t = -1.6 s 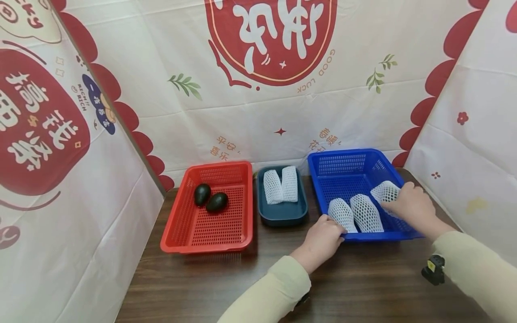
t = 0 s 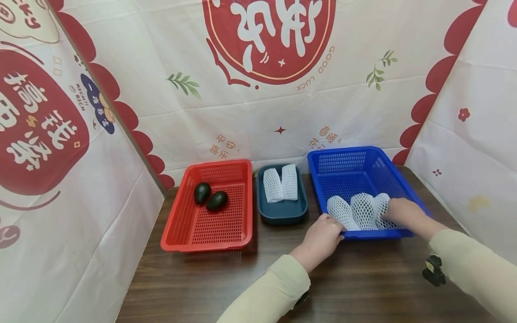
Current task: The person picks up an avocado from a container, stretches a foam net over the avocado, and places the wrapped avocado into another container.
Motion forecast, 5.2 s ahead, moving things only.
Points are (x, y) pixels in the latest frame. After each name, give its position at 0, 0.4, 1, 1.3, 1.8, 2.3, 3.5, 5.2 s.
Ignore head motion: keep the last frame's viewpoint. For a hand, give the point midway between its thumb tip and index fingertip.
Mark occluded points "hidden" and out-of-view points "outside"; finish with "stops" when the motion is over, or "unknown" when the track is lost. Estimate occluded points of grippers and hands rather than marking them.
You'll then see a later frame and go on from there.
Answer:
left hand: (353, 234) (353, 235) (339, 231) (323, 225) (296, 222) (268, 223) (233, 204) (234, 207)
right hand: (395, 216) (392, 209) (376, 194) (364, 190) (343, 188) (300, 213) (251, 244) (250, 246)

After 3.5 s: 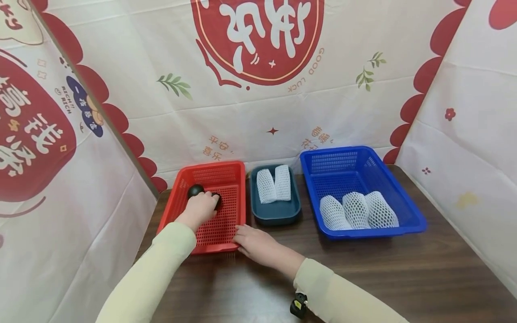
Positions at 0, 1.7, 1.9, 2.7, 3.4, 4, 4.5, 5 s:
dark green avocado: (214, 202) (215, 205) (216, 205) (217, 204) (239, 204) (259, 212) (273, 220) (280, 229)
right hand: (244, 246) (243, 247) (243, 247) (250, 230) (270, 219) (280, 217) (294, 222) (298, 230)

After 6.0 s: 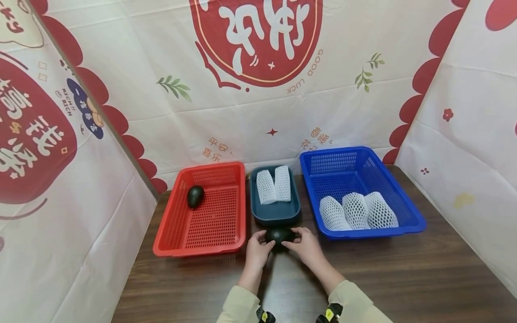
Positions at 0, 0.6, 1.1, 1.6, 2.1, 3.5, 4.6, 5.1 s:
left hand: (279, 236) (278, 234) (277, 232) (281, 229) (283, 224) (279, 222) (278, 221) (276, 219)
right hand: (296, 236) (295, 233) (295, 232) (292, 224) (289, 214) (291, 206) (299, 186) (307, 179)

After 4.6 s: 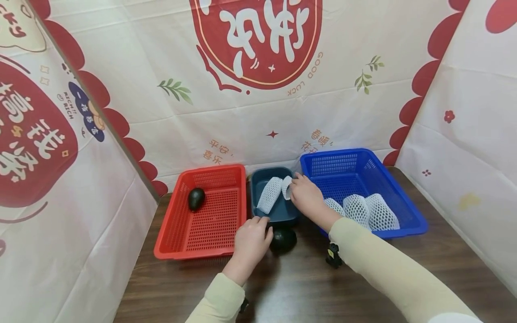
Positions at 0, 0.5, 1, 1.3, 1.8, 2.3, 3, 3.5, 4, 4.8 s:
white foam net sleeve: (288, 188) (292, 185) (290, 195) (288, 207) (288, 219) (293, 230) (300, 232) (312, 229) (314, 232) (317, 227)
left hand: (279, 224) (277, 221) (277, 215) (283, 216) (285, 218) (290, 224) (295, 231) (286, 238) stops
right hand: (300, 188) (308, 181) (314, 189) (312, 199) (309, 208) (300, 230) (320, 228) (332, 227) (334, 231) (337, 228)

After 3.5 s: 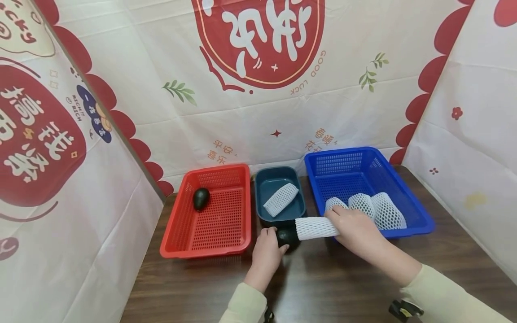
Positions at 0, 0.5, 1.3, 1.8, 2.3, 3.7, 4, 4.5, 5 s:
dark green avocado: (288, 235) (289, 234) (288, 235) (277, 232) (281, 233) (293, 233) stops
white foam net sleeve: (316, 228) (318, 231) (321, 226) (320, 228) (312, 232) (302, 232) (300, 234) (296, 235) (295, 237)
left hand: (290, 237) (292, 236) (293, 235) (281, 231) (284, 232) (293, 229) (293, 232) (295, 233) (283, 222)
right hand: (337, 226) (338, 230) (341, 227) (341, 229) (333, 233) (310, 231) (307, 233) (298, 236) (297, 237)

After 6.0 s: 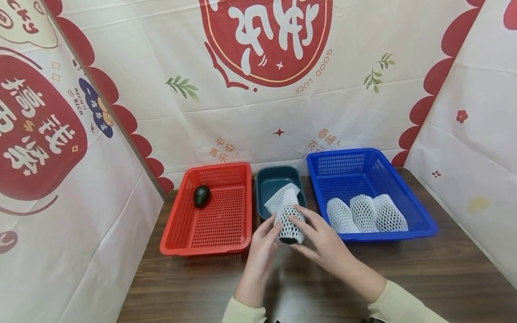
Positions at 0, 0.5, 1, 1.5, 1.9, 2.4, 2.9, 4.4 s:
dark green avocado: (290, 223) (289, 218) (293, 217) (301, 217) (315, 220) (344, 205) (348, 183) (343, 190)
white foam net sleeve: (290, 220) (289, 214) (293, 212) (302, 213) (318, 215) (344, 201) (348, 179) (341, 187)
left hand: (287, 217) (286, 215) (291, 214) (308, 215) (321, 217) (339, 215) (357, 236) (355, 236)
right hand: (298, 231) (299, 228) (311, 224) (323, 216) (334, 209) (354, 196) (359, 174) (351, 187)

